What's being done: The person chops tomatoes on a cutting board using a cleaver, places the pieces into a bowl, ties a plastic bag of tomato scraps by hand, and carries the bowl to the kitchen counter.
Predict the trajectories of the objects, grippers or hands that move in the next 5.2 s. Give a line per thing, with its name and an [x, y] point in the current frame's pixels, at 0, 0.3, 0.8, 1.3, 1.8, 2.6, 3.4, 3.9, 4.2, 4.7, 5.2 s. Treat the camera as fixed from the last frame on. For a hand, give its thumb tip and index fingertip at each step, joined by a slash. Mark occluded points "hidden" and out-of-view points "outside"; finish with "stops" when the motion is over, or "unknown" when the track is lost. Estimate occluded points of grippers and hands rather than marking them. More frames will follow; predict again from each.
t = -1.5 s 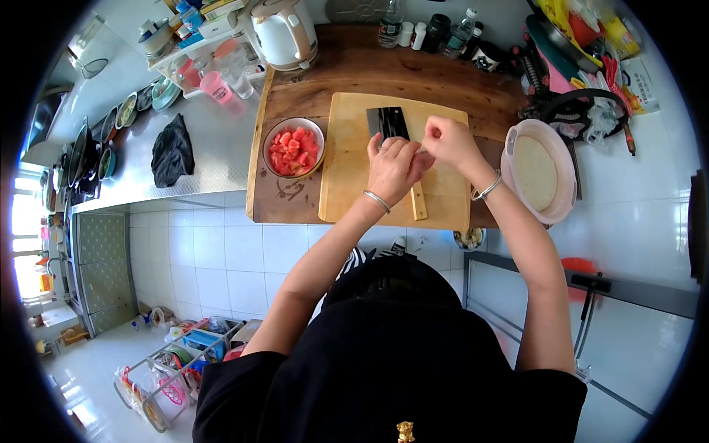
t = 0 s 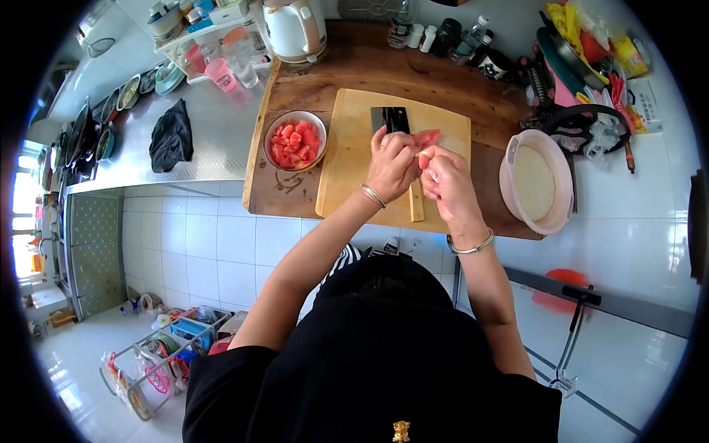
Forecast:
small plastic bag of tomato scraps: [424, 148] [429, 154] [423, 154] [464, 219] [498, 290] [473, 250] [465, 230] [464, 230] [462, 231] [462, 231] hidden
left hand: [419, 163]/[419, 154] [423, 163]/[424, 151] [421, 157]/[427, 151] [460, 222]/[467, 211] [490, 291]/[496, 283] [464, 253]/[465, 250] [460, 238]/[470, 226] [456, 243]/[459, 230] [477, 250]/[479, 243] [485, 259]/[487, 247] [376, 196]/[379, 185]
right hand: [430, 161]/[424, 168] [439, 152]/[431, 157] [432, 132]/[428, 147] [483, 209]/[468, 219] [508, 290]/[502, 289] [471, 255]/[469, 255] [463, 239]/[461, 239] [463, 246]/[465, 241] [488, 261]/[490, 254] [500, 271]/[501, 257] [406, 187]/[423, 166]

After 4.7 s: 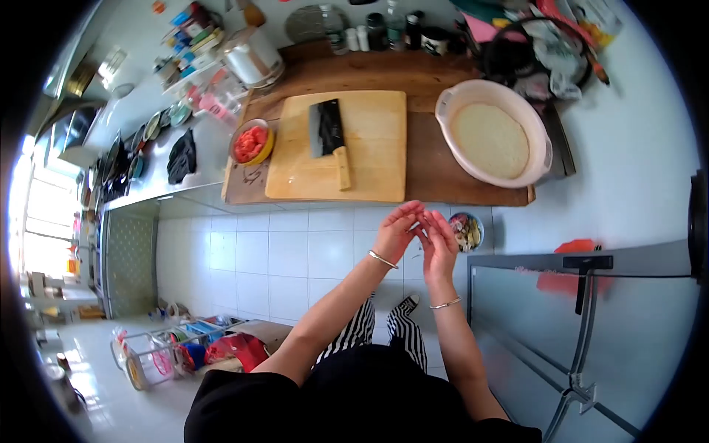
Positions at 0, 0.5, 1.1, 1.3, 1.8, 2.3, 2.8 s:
bowl of chopped tomatoes: [251, 144] [251, 144] [251, 144] [251, 143] [206, 155] [144, 185] [135, 175]
left hand: [411, 215]/[416, 203] [297, 169]/[300, 159] [267, 161]/[270, 162] [248, 162]/[243, 166] [193, 174]/[195, 161] [138, 198]/[137, 191] [127, 184]/[128, 180]
right hand: [433, 227]/[434, 212] [330, 160]/[343, 138] [295, 144]/[300, 132] [265, 136]/[277, 127] [208, 141]/[218, 139] [145, 169]/[149, 170] [138, 161]/[141, 162]

